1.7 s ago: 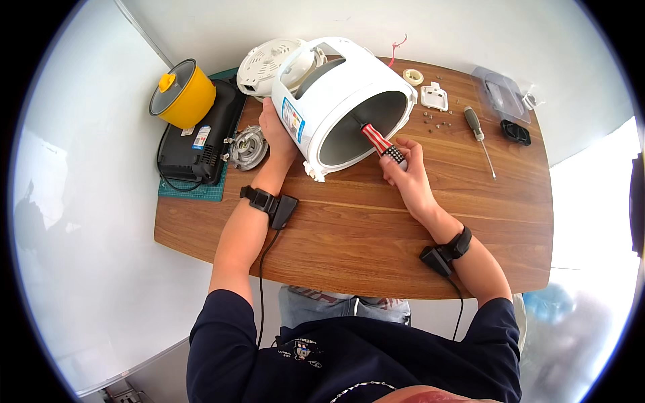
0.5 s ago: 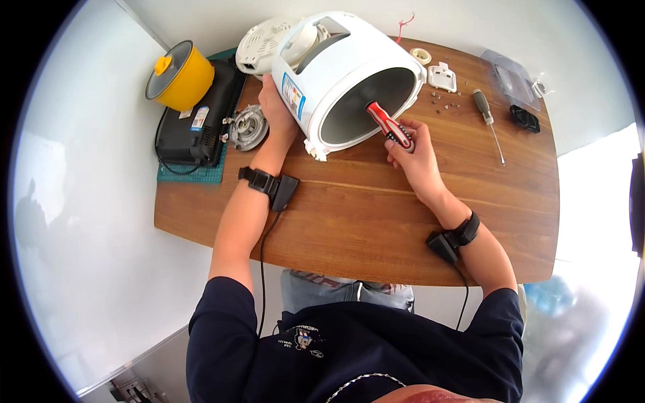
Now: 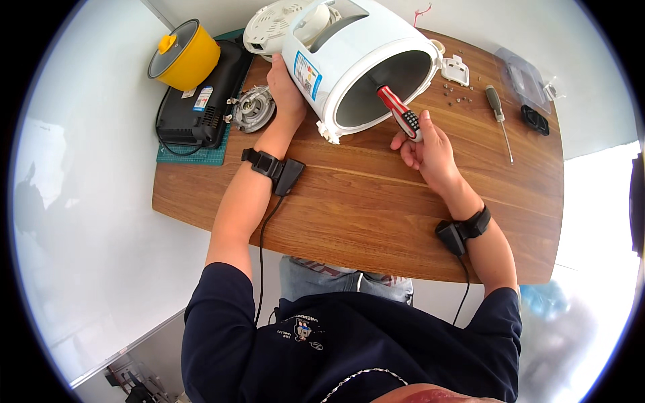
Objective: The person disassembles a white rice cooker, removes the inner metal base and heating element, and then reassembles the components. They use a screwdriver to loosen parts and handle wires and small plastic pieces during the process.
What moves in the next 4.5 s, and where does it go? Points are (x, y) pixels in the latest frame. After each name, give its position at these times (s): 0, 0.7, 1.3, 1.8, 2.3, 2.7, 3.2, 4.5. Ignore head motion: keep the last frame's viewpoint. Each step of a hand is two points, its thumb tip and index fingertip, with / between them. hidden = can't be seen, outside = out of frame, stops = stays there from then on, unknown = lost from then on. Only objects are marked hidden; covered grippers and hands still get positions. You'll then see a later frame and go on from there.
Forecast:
red flag-pattern screwdriver: (395, 107) (393, 108) (394, 111) (394, 111) (396, 117) (389, 121) (389, 119) (401, 108)
right hand: (423, 112)/(396, 126) (395, 120)/(400, 123) (389, 126)/(403, 106) (400, 112)/(391, 115) (397, 126)/(401, 121) (390, 133)/(398, 124) (386, 136)/(399, 119) (419, 116)/(424, 110)

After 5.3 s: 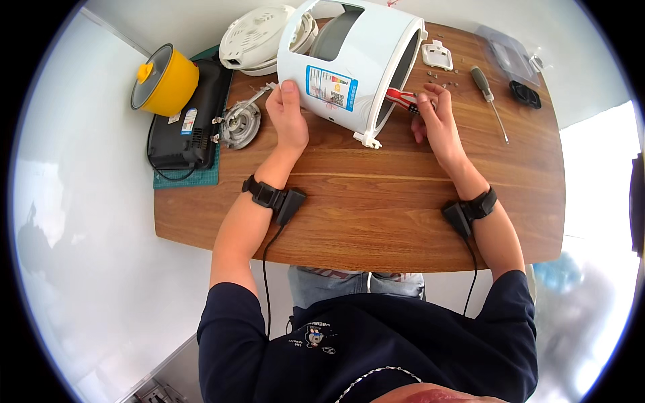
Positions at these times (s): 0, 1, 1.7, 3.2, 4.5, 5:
white rice cooker body: (351, 66) (361, 67) (358, 66) (356, 72) (350, 73) (336, 48)
red flag-pattern screwdriver: (400, 98) (419, 95) (419, 95) (410, 114) (398, 115) (468, 57)
left hand: (283, 85)/(302, 88) (287, 89)/(315, 93) (285, 89)/(316, 87) (278, 77)/(304, 99) (272, 81)/(302, 92) (256, 66)/(278, 45)
right hand: (418, 94)/(424, 85) (422, 90)/(421, 84) (424, 90)/(423, 80) (408, 98)/(405, 112) (400, 105)/(397, 121) (467, 76)/(448, 59)

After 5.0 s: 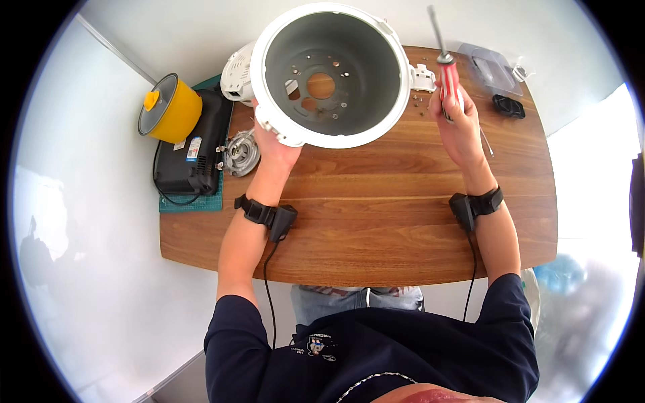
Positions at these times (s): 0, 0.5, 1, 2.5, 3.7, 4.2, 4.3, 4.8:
white rice cooker body: (331, 78) (355, 95) (311, 98) (366, 123) (356, 134) stops
red flag-pattern screwdriver: (448, 79) (438, 85) (431, 90) (435, 114) (434, 118) hidden hidden hidden
left hand: (258, 99)/(277, 78) (296, 109)/(309, 97) (207, 81)/(237, 72) (419, 174)/(404, 158) (277, 118)/(268, 112) (271, 127)/(265, 117) stops
right hand: (448, 97)/(431, 83) (439, 97)/(427, 89) (437, 93)/(417, 90) (417, 114)/(422, 98) (419, 116)/(415, 100) (420, 116)/(419, 107) (421, 114)/(420, 107) (423, 109)/(423, 108)

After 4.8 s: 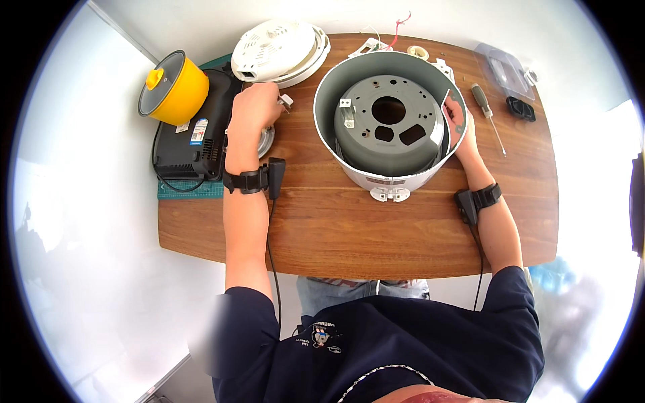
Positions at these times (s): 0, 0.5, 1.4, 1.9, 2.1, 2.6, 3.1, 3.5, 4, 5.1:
white rice cooker body: (389, 123) (389, 123) (389, 123) (389, 123) (389, 123) (389, 123) (389, 123) (389, 123) (389, 123) (347, 106)
round metal heating plate with switch lever: (264, 139) (260, 136) (199, 131) (250, 108) (211, 123) (214, 118) (186, 140) (448, 62) (499, 79) (511, 93)
left hand: (276, 110)/(272, 101) (268, 107)/(272, 90) (252, 66)/(243, 43) (228, 63)/(183, 36) (225, 64)/(172, 32) (221, 81)/(169, 44) (260, 51)/(243, 27) (357, 65)/(354, 21) (383, 134)/(388, 93) (277, 113)/(285, 115)
right hand: (438, 104)/(437, 103) (440, 101)/(439, 101) (471, 83)/(470, 73) (356, 140)/(385, 23) (325, 190)/(375, 31) (353, 129)/(406, 25) (380, 88)/(387, 50) (476, 66)/(476, 42) (519, 80)/(511, 59) (530, 101)/(523, 79)

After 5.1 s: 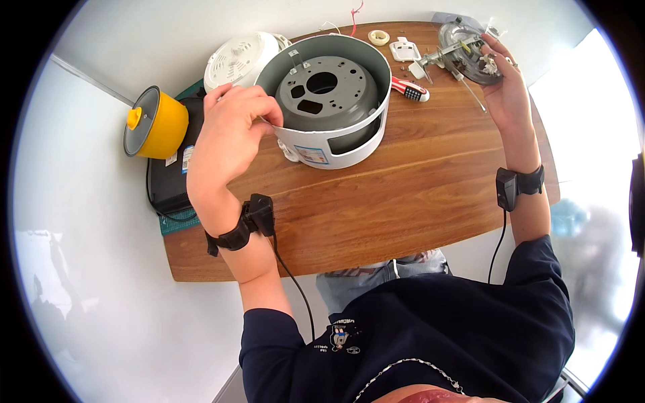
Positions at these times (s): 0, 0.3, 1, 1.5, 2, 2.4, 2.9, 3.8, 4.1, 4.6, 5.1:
white rice cooker body: (324, 101) (325, 97) (325, 97) (301, 108) (290, 71) (344, 61) (363, 65) (379, 64) (380, 65) (381, 65) (373, 63)
round metal heating plate with switch lever: (471, 50) (460, 59) (447, 69) (445, 74) (456, 62) (415, 36) (377, 35) (370, 20) (365, 27) (366, 31) (371, 27)
left hand: (262, 123)/(270, 123) (345, 119)/(335, 103) (334, 168)/(324, 142) (355, 141)/(342, 140) (190, 69)/(213, 62) (246, 68)/(263, 51) (278, 67)/(296, 53) (301, 78)/(317, 74) (311, 83)/(322, 73) (305, 81)/(320, 75) (296, 78)/(312, 75)
right hand: (492, 54)/(481, 36) (479, 59)/(470, 42) (466, 67)/(458, 52) (462, 69)/(454, 55) (477, 64)/(468, 47) (425, 33)/(425, 14) (367, 53)/(361, 21) (374, 45)/(350, 18) (378, 54)/(352, 32) (379, 58)/(355, 36) (386, 51)/(363, 31)

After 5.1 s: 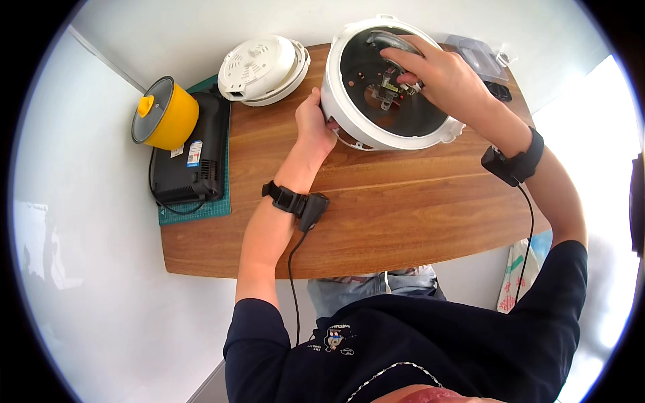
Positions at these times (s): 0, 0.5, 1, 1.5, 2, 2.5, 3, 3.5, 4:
round metal heating plate with switch lever: (395, 52) (390, 53) (385, 56) (388, 55) (388, 55) (383, 56) (374, 58) (380, 60) (382, 62)
left hand: (315, 90)/(331, 89) (314, 88)/(329, 84) (314, 91)/(329, 87) (321, 93)/(335, 92) (321, 92)/(336, 93) (323, 94)/(338, 92) (329, 100)/(341, 93) (332, 101)/(345, 98) (331, 102)/(346, 98)
right hand: (405, 77)/(388, 55) (402, 77)/(382, 54) (397, 79)/(375, 58) (393, 75)/(374, 51) (394, 75)/(375, 52) (393, 78)/(372, 57) (388, 84)/(370, 61) (399, 86)/(374, 61) (405, 88)/(376, 62)

